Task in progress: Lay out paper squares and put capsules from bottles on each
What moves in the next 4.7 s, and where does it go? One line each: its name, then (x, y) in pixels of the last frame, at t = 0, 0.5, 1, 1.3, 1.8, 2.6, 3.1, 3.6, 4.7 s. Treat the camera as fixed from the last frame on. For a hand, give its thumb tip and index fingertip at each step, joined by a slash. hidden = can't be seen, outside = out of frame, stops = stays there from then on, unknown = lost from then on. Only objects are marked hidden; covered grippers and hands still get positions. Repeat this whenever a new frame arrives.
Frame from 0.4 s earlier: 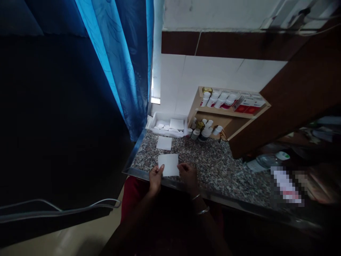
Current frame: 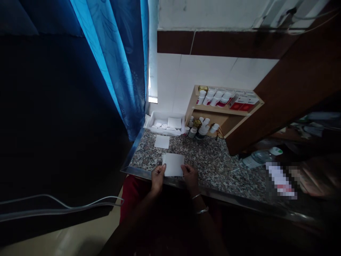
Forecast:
stack of white paper squares: (173, 165) (168, 167) (167, 169) (168, 168) (172, 167) (173, 167) (179, 170) (201, 171) (210, 171)
white paper square: hidden (184, 153) (179, 144) stops
white paper square: hidden hidden hidden hidden hidden hidden hidden (182, 160) (197, 146)
left hand: (166, 165)/(167, 170) (161, 166)/(163, 170) (161, 167)/(162, 172) (162, 166)/(162, 170) (167, 165)/(166, 169) (169, 166)/(170, 169) (169, 166)/(171, 170) (180, 160)/(177, 163) (203, 162)/(202, 166)
right hand: (182, 166)/(181, 169) (189, 156)/(189, 159) (184, 146)/(185, 147) (183, 145)/(185, 146) (179, 168)/(181, 169) (182, 168)/(182, 169) (183, 170)/(182, 167) (204, 172)/(203, 171) (218, 173)/(218, 179)

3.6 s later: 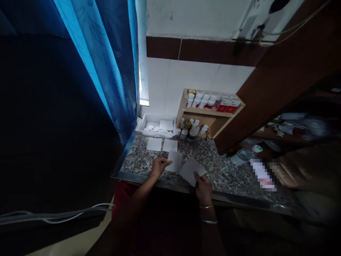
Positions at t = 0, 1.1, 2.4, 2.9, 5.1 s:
stack of white paper squares: (192, 171) (200, 171) (189, 173) (186, 174) (177, 170)
white paper square: (174, 161) (187, 147) stops
left hand: (172, 162)/(169, 165) (194, 163)/(193, 166) (186, 166)/(182, 171) (184, 167)/(183, 167) (170, 166)/(170, 165)
right hand: (195, 172)/(194, 171) (207, 172)/(208, 178) (199, 172)/(196, 175) (196, 174)/(192, 171) (211, 147)/(211, 150)

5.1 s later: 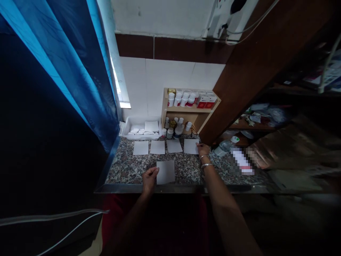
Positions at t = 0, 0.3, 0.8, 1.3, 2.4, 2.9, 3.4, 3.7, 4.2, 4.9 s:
stack of white paper squares: (166, 172) (167, 173) (167, 172) (168, 170) (168, 173) (163, 173) (145, 184) (130, 197) (128, 197) (134, 191)
white paper square: hidden hidden hidden hidden hidden (175, 171) (163, 167) (143, 168) (136, 168) (135, 168)
left hand: (158, 169)/(158, 169) (160, 170)/(160, 170) (161, 168)/(160, 168) (161, 169)/(161, 169) (161, 170)/(161, 172) (158, 170)/(156, 173) (139, 184)/(137, 187) (124, 197)/(123, 201) (119, 199)/(119, 202) (125, 193)/(124, 196)
right hand: (196, 143)/(197, 146) (194, 143)/(195, 144) (194, 144)/(197, 142) (176, 170)/(177, 165) (177, 171)/(176, 173) (181, 171)/(179, 173) (170, 163)/(169, 165) (149, 162)/(151, 164) (144, 163)/(145, 166) (144, 181)/(146, 183)

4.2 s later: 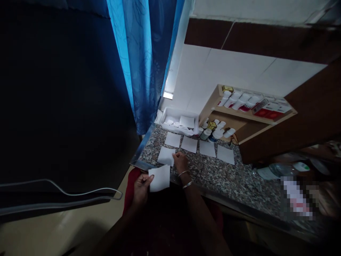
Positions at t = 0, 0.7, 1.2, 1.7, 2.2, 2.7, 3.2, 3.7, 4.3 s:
white paper square: hidden hidden (163, 171) (166, 172) (169, 173) (175, 178) (177, 179) (207, 168) (206, 169)
left hand: (152, 177)/(150, 179) (159, 174)/(155, 176) (157, 170)/(155, 172) (161, 171)/(157, 170) (164, 171)/(160, 170) (169, 172)/(166, 170) (172, 172)/(168, 176) (173, 174)/(172, 171) (174, 176)/(174, 175)
right hand: (174, 154)/(174, 157) (175, 171)/(176, 173) (193, 163)/(193, 166) (193, 160)/(193, 161) (194, 161)/(195, 160) (187, 177)/(185, 178) (188, 178)/(188, 181) (214, 169)/(212, 174) (215, 169)/(219, 170)

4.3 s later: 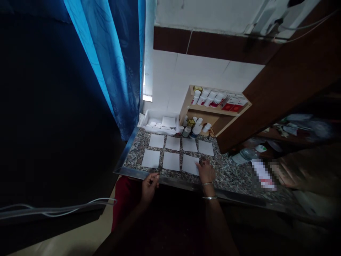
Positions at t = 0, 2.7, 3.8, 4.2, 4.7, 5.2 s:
stack of white paper squares: hidden hidden (173, 172) (173, 179) (171, 179) (170, 181)
left hand: (159, 176)/(159, 175) (162, 171)/(164, 173) (172, 168)/(172, 163) (172, 174)/(174, 172) (171, 176)/(173, 173) (170, 176)/(171, 174)

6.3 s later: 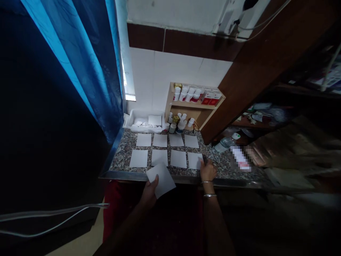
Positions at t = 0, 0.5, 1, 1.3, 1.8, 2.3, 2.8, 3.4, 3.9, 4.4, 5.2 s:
right hand: (202, 159)/(207, 159) (170, 173)/(170, 168) (170, 174)/(169, 169) (170, 174)/(169, 169) (169, 174)/(169, 170) (169, 174)/(169, 170) (169, 175)/(168, 171) (167, 177)/(166, 177) (167, 170)/(165, 170) (170, 169)/(170, 172) (200, 165)/(198, 167)

